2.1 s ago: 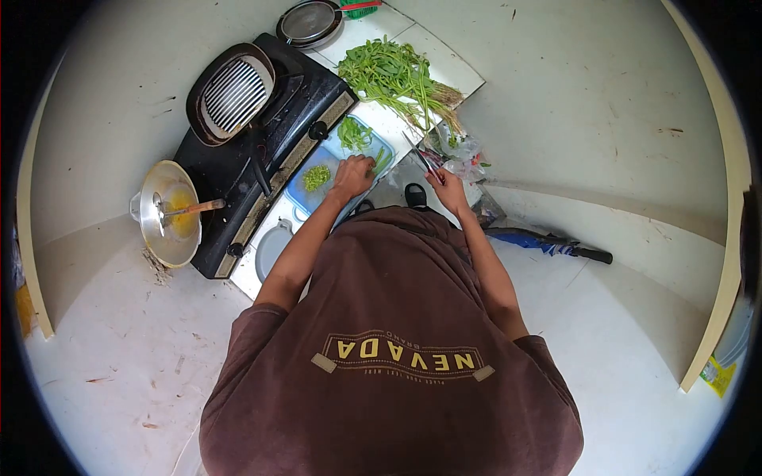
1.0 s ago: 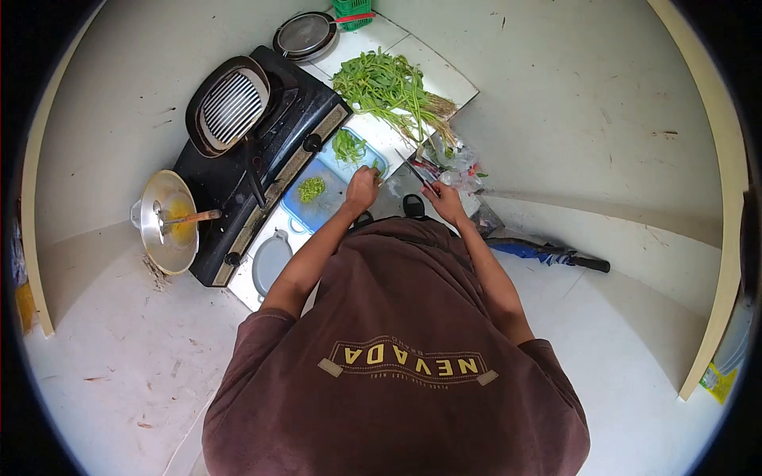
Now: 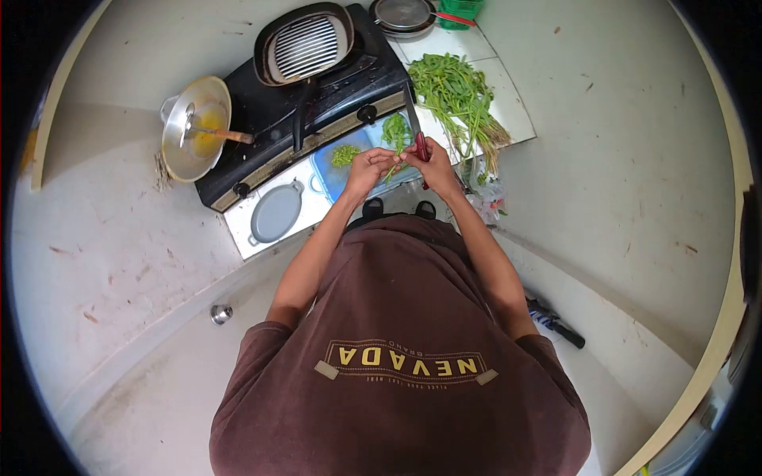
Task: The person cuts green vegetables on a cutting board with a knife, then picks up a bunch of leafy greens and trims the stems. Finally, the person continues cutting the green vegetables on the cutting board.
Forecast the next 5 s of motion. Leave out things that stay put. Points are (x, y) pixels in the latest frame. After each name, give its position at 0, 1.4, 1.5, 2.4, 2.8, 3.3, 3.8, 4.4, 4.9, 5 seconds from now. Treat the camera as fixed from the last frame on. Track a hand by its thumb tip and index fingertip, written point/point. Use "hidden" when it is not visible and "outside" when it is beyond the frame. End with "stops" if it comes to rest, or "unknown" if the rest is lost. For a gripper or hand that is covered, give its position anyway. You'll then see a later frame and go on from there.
kitchen knife with red handle: (419, 138) (380, 151) (376, 152) (347, 164) (346, 154) (360, 136) (355, 153) (404, 133) (358, 134) (360, 130)
small bunch of thin green stems: (396, 163) (370, 192) (364, 191) (332, 192) (333, 184) (335, 181) (339, 172) (327, 168) (352, 174) (353, 170)
left hand: (396, 158)/(398, 156) (370, 194)/(372, 192) (365, 194)/(368, 192) (327, 199)/(331, 195) (331, 189)/(334, 185) (332, 172)/(335, 169) (333, 166)/(335, 163) (321, 162)/(326, 158) (351, 169)/(356, 166) (353, 171)/(358, 168)
right hand: (404, 154)/(410, 151) (371, 180)/(376, 172) (366, 179)/(372, 170) (333, 190)/(341, 187) (338, 179)/(346, 174) (351, 162)/(358, 157) (350, 188)/(356, 176) (396, 166)/(401, 157) (367, 166)/(369, 156) (365, 164)/(368, 154)

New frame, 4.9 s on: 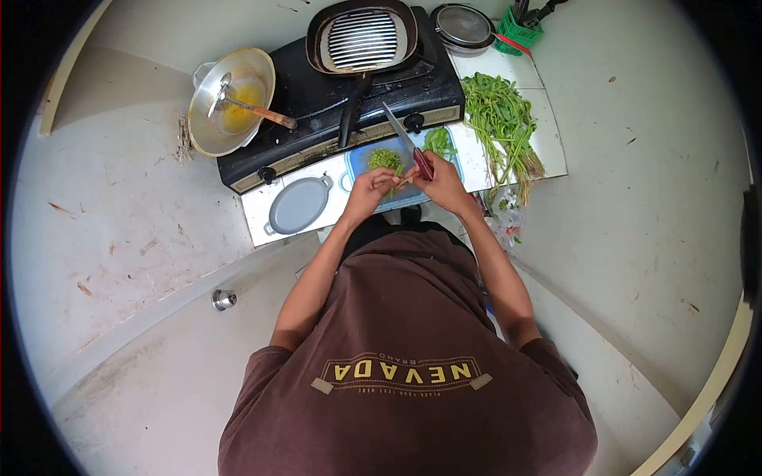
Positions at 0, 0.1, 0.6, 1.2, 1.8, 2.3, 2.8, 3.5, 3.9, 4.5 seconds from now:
kitchen knife with red handle: (410, 143) (412, 139) (412, 137) (403, 186) (401, 197) (398, 191) (395, 191) (389, 189) stops
small bunch of thin green stems: (395, 182) (397, 179) (395, 178) (368, 183) stops
left hand: (395, 177)/(399, 175) (396, 180)/(401, 177) (394, 181)/(400, 179) (364, 190)/(368, 180) (371, 191)/(371, 179) stops
right hand: (413, 178)/(417, 168) (410, 174)/(415, 165) (402, 171)/(409, 162) (406, 201)/(415, 198) (408, 212)/(418, 209) (407, 205)/(417, 203) (404, 203)/(415, 202) (397, 205)/(408, 206) (390, 200)/(401, 201) (392, 205)/(405, 207)

